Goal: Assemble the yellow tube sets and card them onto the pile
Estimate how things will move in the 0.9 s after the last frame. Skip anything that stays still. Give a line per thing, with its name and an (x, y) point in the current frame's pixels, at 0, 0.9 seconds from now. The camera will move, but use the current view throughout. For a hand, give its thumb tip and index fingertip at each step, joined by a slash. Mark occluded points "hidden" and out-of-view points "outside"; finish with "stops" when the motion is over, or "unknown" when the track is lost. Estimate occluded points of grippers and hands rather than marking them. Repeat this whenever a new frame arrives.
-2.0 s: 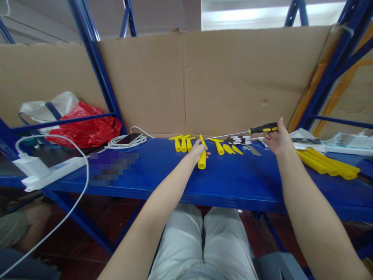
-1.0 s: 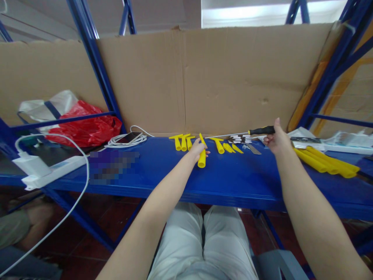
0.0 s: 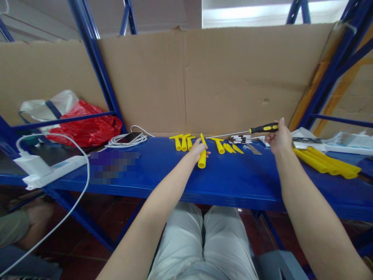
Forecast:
right hand: (282, 116)/(275, 121) (279, 121)/(280, 129)

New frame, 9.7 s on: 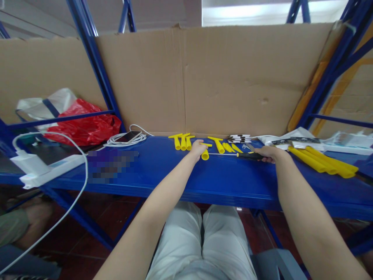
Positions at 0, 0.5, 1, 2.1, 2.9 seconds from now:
black and white packaging card: hidden hidden hidden (237, 138) (249, 121)
left hand: (207, 148)/(204, 140) (207, 149)/(204, 141) (204, 150)/(206, 150) stops

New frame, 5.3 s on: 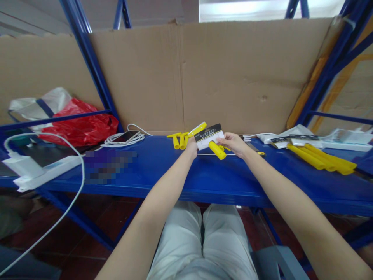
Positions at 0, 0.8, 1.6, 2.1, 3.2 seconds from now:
yellow T-shaped scraper handle: (212, 145) (222, 154) (224, 154) (225, 158) (228, 155)
black and white packaging card: (209, 136) (214, 134) (219, 134) (215, 138) (209, 136)
right hand: (215, 139)/(223, 140) (219, 132)/(229, 135) (226, 134)/(233, 131) (223, 137)/(224, 135) (216, 145)/(214, 141)

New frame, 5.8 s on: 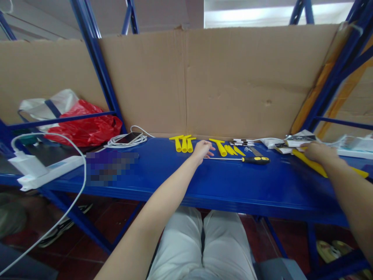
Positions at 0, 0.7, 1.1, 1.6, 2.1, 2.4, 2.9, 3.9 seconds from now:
yellow T-shaped scraper handle: (220, 147) (220, 147) (219, 147) (217, 147) (215, 147) (212, 146) (219, 140) (214, 143)
left hand: (211, 145)/(212, 143) (212, 146)/(214, 147) (210, 147)/(213, 149) (214, 158)/(218, 150) (214, 155)/(213, 151) (213, 148)/(209, 148) (213, 142)/(211, 143) (211, 149)/(211, 146)

